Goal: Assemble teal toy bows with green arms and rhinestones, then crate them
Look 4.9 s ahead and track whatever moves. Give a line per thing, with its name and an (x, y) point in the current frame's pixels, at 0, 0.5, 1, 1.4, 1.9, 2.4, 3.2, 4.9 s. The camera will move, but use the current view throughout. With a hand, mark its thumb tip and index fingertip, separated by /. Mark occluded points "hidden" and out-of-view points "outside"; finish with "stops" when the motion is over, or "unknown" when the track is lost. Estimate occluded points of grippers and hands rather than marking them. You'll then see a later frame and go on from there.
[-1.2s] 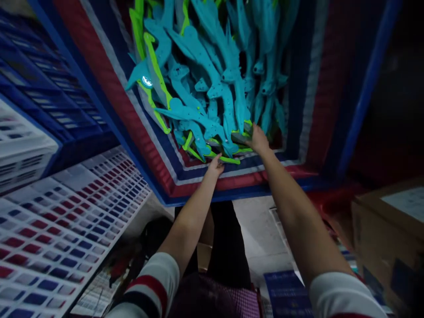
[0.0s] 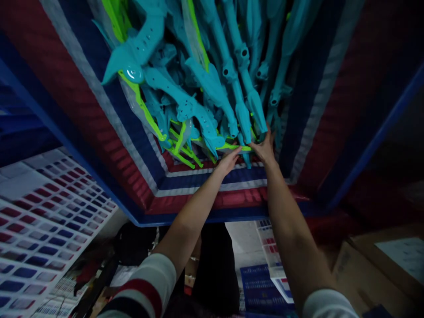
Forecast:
bunch of teal and green toy bows: (224, 93) (227, 93) (202, 125) outside hidden hidden outside hidden
left hand: (240, 147)/(239, 142) (238, 150)/(238, 144) (216, 224)/(212, 204) unknown
right hand: (246, 141)/(262, 125) (246, 146)/(257, 131) (223, 210)/(239, 178) outside/(231, 317) unknown

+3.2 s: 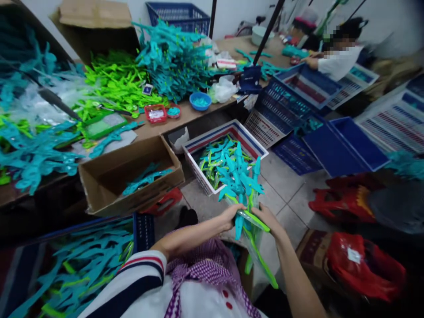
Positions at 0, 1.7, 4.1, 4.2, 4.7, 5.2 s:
right hand: (250, 206)/(248, 204) (238, 186)/(237, 190) (137, 245)/(139, 235) (133, 249)/(136, 238) (139, 249)/(136, 246) (131, 253)/(132, 251)

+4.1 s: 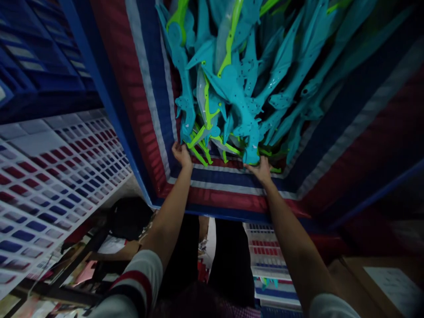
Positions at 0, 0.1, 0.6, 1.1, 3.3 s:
bunch of teal and green toy bows: (222, 88) (224, 87) (224, 89) (225, 96) (245, 270)
left hand: (184, 142)/(179, 140) (181, 138)/(176, 135) (209, 133)/(205, 128) (207, 141)/(205, 139) unknown
right hand: (243, 164)/(255, 160) (241, 165)/(253, 160) (234, 158)/(239, 143) (236, 157)/(237, 152) outside

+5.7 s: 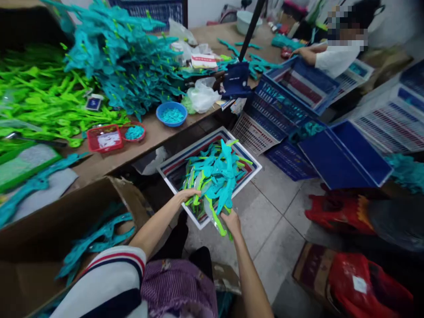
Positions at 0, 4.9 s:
left hand: (202, 198)/(202, 196) outside

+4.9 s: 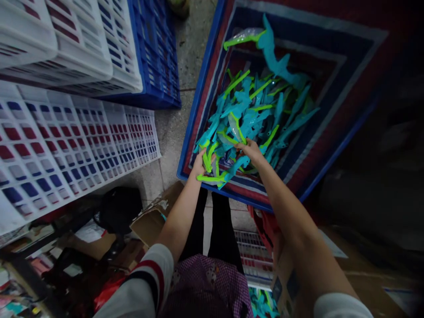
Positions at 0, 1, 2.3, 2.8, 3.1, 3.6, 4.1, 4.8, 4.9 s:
bunch of teal and green toy bows: (229, 133) (225, 135) (172, 218) (145, 275) (172, 301) outside (266, 316) (261, 308) (261, 308)
left hand: (207, 150)/(208, 149) (202, 200)/(197, 188) unknown

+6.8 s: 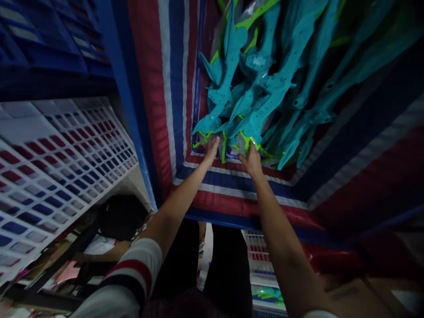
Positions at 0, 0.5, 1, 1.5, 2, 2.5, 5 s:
bunch of teal and green toy bows: (250, 84) (246, 96) (252, 97) (301, 112) hidden hidden outside
left hand: (220, 139)/(216, 138) (215, 144)/(213, 142) (227, 153)/(227, 156) (245, 269)/(241, 268) unknown
right hand: (234, 153)/(247, 139) (226, 149)/(233, 145) (232, 164)/(236, 160) (285, 306)/(283, 257) unknown

